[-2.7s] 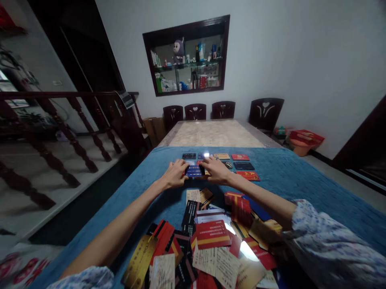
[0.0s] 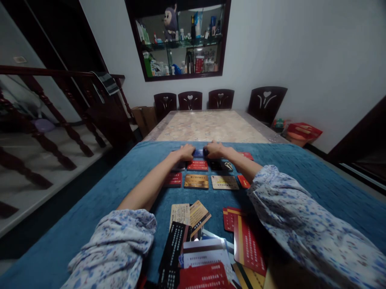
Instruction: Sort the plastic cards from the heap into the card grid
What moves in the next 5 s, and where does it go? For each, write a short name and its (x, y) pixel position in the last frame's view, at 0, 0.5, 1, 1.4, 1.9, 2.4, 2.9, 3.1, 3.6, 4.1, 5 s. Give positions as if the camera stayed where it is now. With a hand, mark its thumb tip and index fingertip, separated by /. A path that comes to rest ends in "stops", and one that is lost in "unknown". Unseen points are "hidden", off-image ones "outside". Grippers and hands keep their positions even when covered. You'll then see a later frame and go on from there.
red card with gold stripe: (204, 279) (204, 279) (204, 279) (204, 279) (204, 279) (204, 279) (201, 263) (196, 249) (191, 241) (187, 235) (182, 214)
left hand: (190, 159)/(195, 155) (190, 156)/(196, 148) (186, 156)/(187, 158) (178, 172)/(180, 174) (172, 195)/(174, 199) (191, 251)/(187, 236) (192, 269)/(193, 239) (183, 248)/(187, 234) (180, 241)/(184, 238) (175, 250)/(180, 241) (165, 221)/(178, 215)
right hand: (208, 157)/(205, 153) (208, 158)/(204, 151) (205, 156)/(203, 157) (202, 167)/(201, 168) (201, 185)/(201, 188) (205, 206)/(205, 208) (197, 215)/(198, 216) (198, 223)/(197, 223) (202, 257)/(199, 239) (201, 240)/(195, 235) (199, 215)/(190, 210)

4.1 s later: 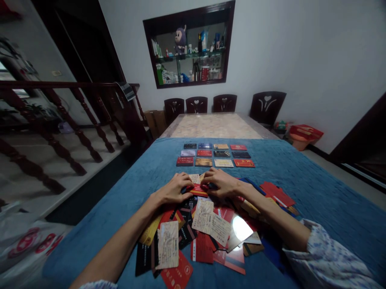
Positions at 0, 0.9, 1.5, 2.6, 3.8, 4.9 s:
red card with gold stripe: (198, 189) (195, 179) (193, 178) (195, 175) (201, 160) (204, 151)
left hand: (192, 194)/(195, 191) (185, 181)/(193, 179) (183, 181)/(190, 177) (186, 183)/(192, 171) (190, 166)/(198, 158) (196, 156)/(200, 152)
right hand: (208, 191)/(204, 189) (206, 179)/(200, 178) (206, 179)/(198, 174) (204, 181)/(197, 169) (208, 167)/(206, 159) (211, 156)/(211, 153)

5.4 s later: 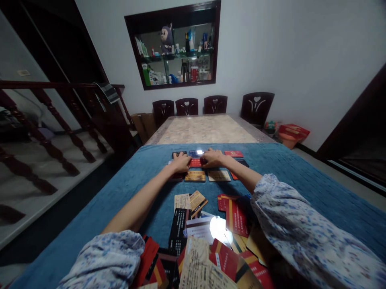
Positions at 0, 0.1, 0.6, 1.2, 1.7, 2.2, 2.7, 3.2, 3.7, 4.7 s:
black card with white text: (179, 224) (179, 224) (179, 224) (179, 224) (179, 224) (179, 224) (178, 220) (174, 218) (172, 212) (167, 214)
left hand: (187, 167)/(190, 164) (187, 167)/(190, 165) (187, 167)/(189, 166) (186, 166)/(191, 161) (182, 176)/(186, 169) (176, 207)/(176, 191) (177, 221)/(172, 202) (168, 212)/(169, 210) (175, 226)/(171, 215) (158, 217)/(161, 222)
right hand: (204, 167)/(203, 163) (204, 167)/(203, 164) (205, 168)/(202, 164) (205, 168)/(201, 162) (200, 168)/(197, 162) (191, 189)/(187, 186) (183, 207)/(177, 207) (188, 215)/(174, 210) (180, 217)/(181, 208) (176, 204)/(173, 206)

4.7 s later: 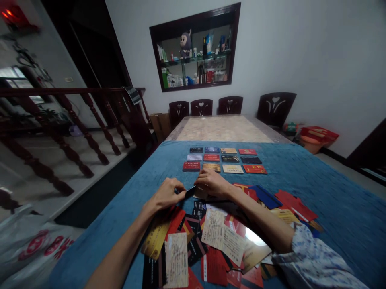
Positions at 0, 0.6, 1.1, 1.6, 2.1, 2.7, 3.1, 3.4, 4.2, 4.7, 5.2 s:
black card with white text: (189, 192) (189, 186) (190, 185) (190, 184) (191, 184) (191, 179) (192, 167) (195, 160) (196, 149) stops
left hand: (183, 192)/(185, 197) (177, 188)/(187, 183) (180, 191)/(186, 183) (183, 194)/(187, 180) (184, 192)/(188, 179) (183, 186)/(189, 176) (183, 173)/(188, 166) (186, 165)/(190, 160) (190, 153)/(194, 149) stops
right hand: (197, 185)/(194, 188) (201, 183)/(195, 179) (200, 186)/(193, 178) (199, 188)/(193, 176) (199, 190)/(194, 176) (199, 188)/(197, 175) (198, 175)/(198, 165) (201, 166)/(200, 158) (203, 153)/(202, 148) stops

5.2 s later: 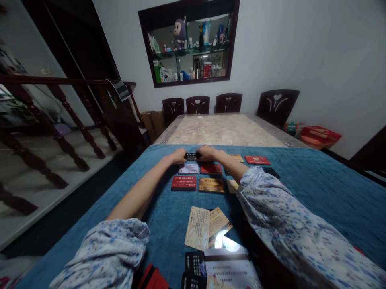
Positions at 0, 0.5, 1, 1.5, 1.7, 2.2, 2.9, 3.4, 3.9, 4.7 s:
cream card with dark text: (198, 228) (198, 228) (198, 228) (198, 228) (198, 228) (198, 228) (198, 228) (192, 223) (190, 222) (183, 221)
left hand: (183, 161)/(187, 159) (184, 162)/(187, 160) (181, 159)/(185, 151) (177, 162)/(178, 165) (175, 170)/(175, 174) (173, 200)/(175, 204) (187, 235)/(196, 236) (196, 243)/(185, 235) (192, 240)/(183, 235) (171, 225)/(177, 228)
right hand: (198, 161)/(198, 157) (199, 160)/(198, 157) (198, 162)/(197, 155) (196, 158)/(197, 161) (198, 165)/(198, 169) (203, 191)/(199, 193) (212, 223)/(197, 214) (200, 220)/(196, 214) (199, 222)/(194, 216) (196, 212)/(191, 212)

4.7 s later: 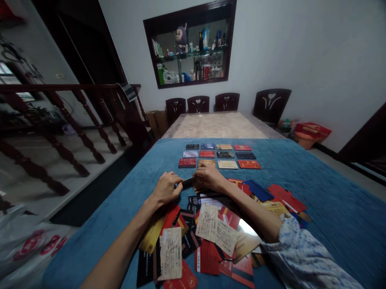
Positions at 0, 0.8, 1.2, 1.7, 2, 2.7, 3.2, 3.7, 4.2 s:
cream card with dark text: (188, 183) (186, 178) (187, 177) (186, 175) (188, 175) (203, 171) (218, 168) (226, 164) (227, 162)
left hand: (180, 183)/(184, 186) (177, 182)/(182, 176) (178, 182)/(183, 172) (180, 184)/(183, 171) (181, 182)/(183, 170) (195, 179)/(198, 169) (210, 174)/(213, 165) (218, 169)/(219, 165) (220, 167)/(220, 166)
right hand: (196, 178)/(193, 179) (197, 181)/(189, 171) (197, 179)/(188, 168) (197, 177)/(190, 166) (197, 179)/(192, 166) (213, 176)/(207, 164) (228, 174)/(224, 167) (235, 170)/(232, 165) (235, 169)/(233, 163)

